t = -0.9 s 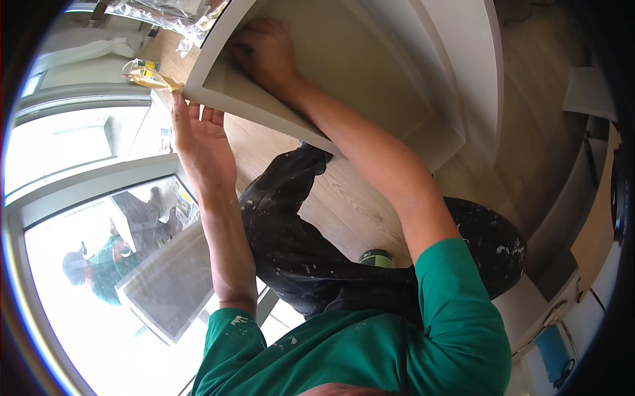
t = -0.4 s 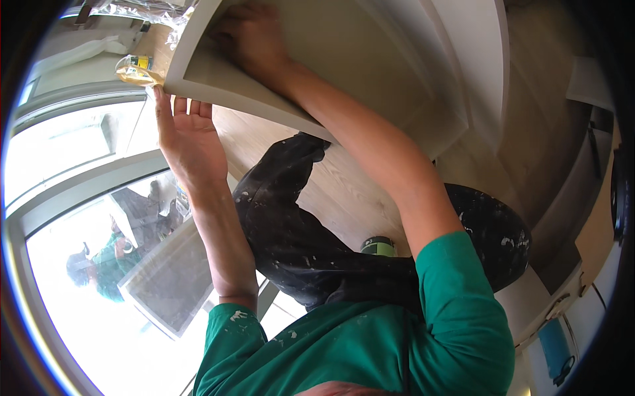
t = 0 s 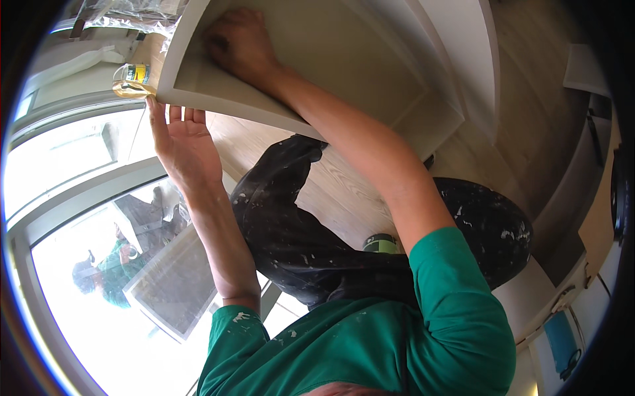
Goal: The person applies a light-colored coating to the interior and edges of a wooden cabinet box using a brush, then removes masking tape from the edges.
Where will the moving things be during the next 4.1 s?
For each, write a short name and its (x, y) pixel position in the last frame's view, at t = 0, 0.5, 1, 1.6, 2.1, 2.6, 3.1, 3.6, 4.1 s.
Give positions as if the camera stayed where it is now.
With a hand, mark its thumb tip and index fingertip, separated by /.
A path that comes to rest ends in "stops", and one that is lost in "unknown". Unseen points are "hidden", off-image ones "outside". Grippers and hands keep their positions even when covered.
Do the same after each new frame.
crumpled yellowish masking tape: (134, 90) (133, 92) (133, 93) (139, 99) (147, 116) (128, 245) (469, 313) (184, 219) (185, 233)
long cream masking tape strip: hidden hidden hidden (285, 71) (457, 182) (500, 280) (435, 348) (273, 210) (268, 228)
left hand: (147, 102)/(163, 82) (149, 102)/(164, 82) (149, 102)/(167, 81) (160, 98)/(171, 84) (163, 108)/(160, 104) (165, 245)/(139, 231) (407, 319)/(422, 311) (203, 242)/(203, 231) (207, 259)/(206, 247)
right hand: (210, 50)/(206, 40) (206, 50)/(207, 41) (208, 50)/(210, 40) (305, 67)/(309, 65) (523, 212)/(514, 210) (538, 350)/(544, 327) (465, 395)/(470, 383) (404, 141)/(409, 128) (397, 132)/(398, 127)

